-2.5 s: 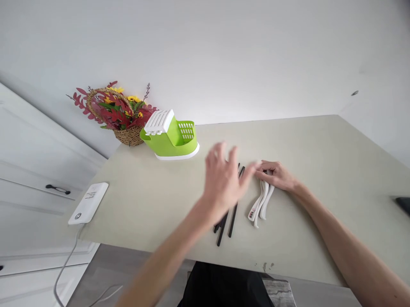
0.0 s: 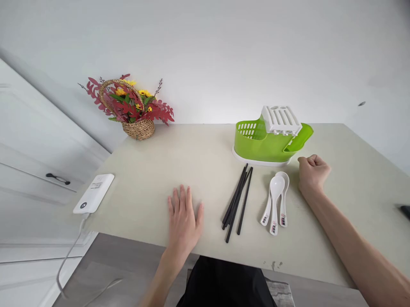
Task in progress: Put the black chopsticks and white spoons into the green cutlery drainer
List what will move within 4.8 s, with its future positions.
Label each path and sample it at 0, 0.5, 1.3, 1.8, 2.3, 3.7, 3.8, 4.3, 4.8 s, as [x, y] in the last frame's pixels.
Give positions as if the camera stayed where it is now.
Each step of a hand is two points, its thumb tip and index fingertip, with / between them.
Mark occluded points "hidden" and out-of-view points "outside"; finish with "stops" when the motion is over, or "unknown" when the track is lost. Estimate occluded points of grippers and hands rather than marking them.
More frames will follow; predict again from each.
left hand: [201, 207]/[190, 186] [202, 209]/[193, 189] [205, 184]/[200, 169] [216, 162]/[213, 152] [223, 167]/[222, 170] [236, 189]/[225, 186] [237, 190]/[225, 187] [240, 194]/[228, 188] [232, 188]/[226, 189]
right hand: [299, 162]/[313, 169] [298, 165]/[315, 176] [296, 161]/[312, 172] [290, 161]/[307, 171] [287, 161]/[305, 171] [284, 161]/[302, 171] stops

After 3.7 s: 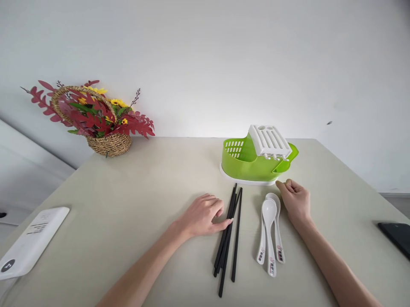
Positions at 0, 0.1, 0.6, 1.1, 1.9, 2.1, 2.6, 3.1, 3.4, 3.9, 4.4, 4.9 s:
left hand: [229, 220]/[217, 218] [231, 221]/[218, 219] [234, 227]/[220, 220] [225, 219]/[219, 221] [223, 218]/[217, 221] [226, 219]/[217, 221] [227, 220]/[219, 222] [223, 218]/[218, 222] [231, 220]/[217, 222] [226, 219]/[216, 223] stops

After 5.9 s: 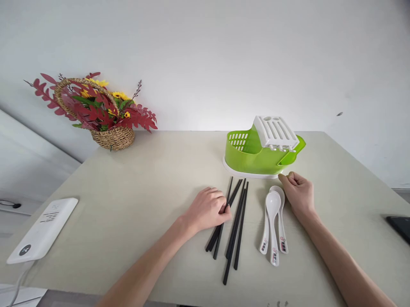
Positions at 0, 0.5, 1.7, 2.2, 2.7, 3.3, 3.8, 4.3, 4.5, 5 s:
pair of black chopsticks: [223, 216] [222, 215] [222, 216] [222, 216] [220, 219] [218, 216] [214, 206] [214, 209] [224, 200] [225, 183]
left hand: [225, 208]/[217, 213] [228, 207]/[218, 214] [226, 205]/[222, 210] [227, 207]/[222, 211] [224, 208]/[219, 211] [220, 207]/[214, 212] [222, 192]/[211, 202] [224, 194]/[217, 205] [226, 196]/[226, 203] [224, 194]/[234, 193]
right hand: [280, 178]/[299, 188] [280, 177]/[298, 188] [280, 177]/[299, 189] [279, 178]/[298, 189] [279, 177]/[298, 189] [279, 178]/[299, 189] [282, 175]/[307, 191] [226, 176]/[224, 184] [224, 164]/[228, 178] [220, 172]/[228, 184]

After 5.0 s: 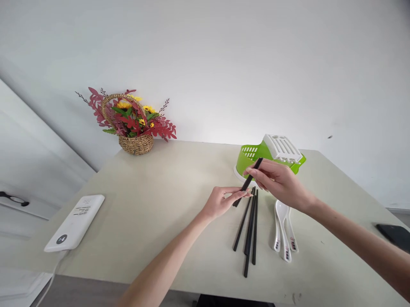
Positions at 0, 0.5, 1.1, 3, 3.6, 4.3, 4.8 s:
pair of black chopsticks: [248, 182] [254, 185] [257, 185] hidden [259, 140] stops
left hand: [246, 191]/[251, 193] [250, 200]/[253, 200] [253, 204]/[254, 202] [244, 191]/[245, 203] [239, 185]/[238, 202] [236, 184]/[232, 199] [246, 204]/[235, 210]
right hand: [250, 169]/[252, 181] [255, 176]/[260, 188] [268, 176]/[271, 182] unknown

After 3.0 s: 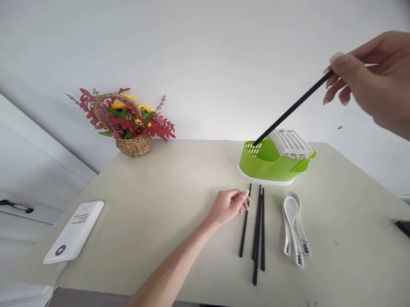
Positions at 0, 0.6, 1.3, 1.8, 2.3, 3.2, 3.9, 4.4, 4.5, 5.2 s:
pair of black chopsticks: [250, 222] [250, 222] [250, 222] [250, 222] [251, 218] [225, 191] [235, 186] [254, 189] [255, 190] [263, 196]
left hand: [249, 192]/[251, 204] [244, 186]/[244, 203] [240, 184]/[237, 200] [252, 206]/[241, 212] [260, 217]/[247, 219] [233, 189]/[226, 190] [239, 189]/[238, 190] [261, 193]/[253, 199] [263, 196]/[253, 201] [263, 202]/[253, 204]

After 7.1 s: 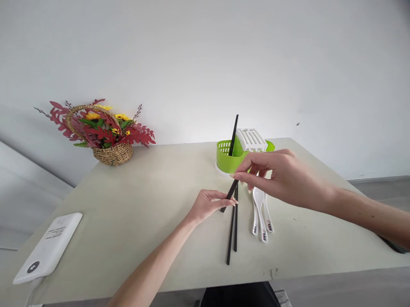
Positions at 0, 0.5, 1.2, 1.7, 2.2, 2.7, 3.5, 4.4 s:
pair of black chopsticks: [233, 188] [244, 179] [242, 124] [230, 138] [230, 139] [222, 138] [222, 138] [229, 137]
left hand: [233, 203]/[234, 200] [237, 210]/[236, 207] [236, 209]/[236, 209] [236, 207]/[238, 209] [236, 206]/[238, 209] [236, 206]/[237, 208] [235, 205]/[236, 208] [233, 202]/[234, 205]
right hand: [236, 174]/[241, 182] [248, 151]/[261, 160] [254, 98]/[262, 103] [230, 120]/[238, 124] [226, 119]/[232, 123] [231, 129]/[234, 134] [224, 151]/[217, 150] [238, 166]/[232, 171]

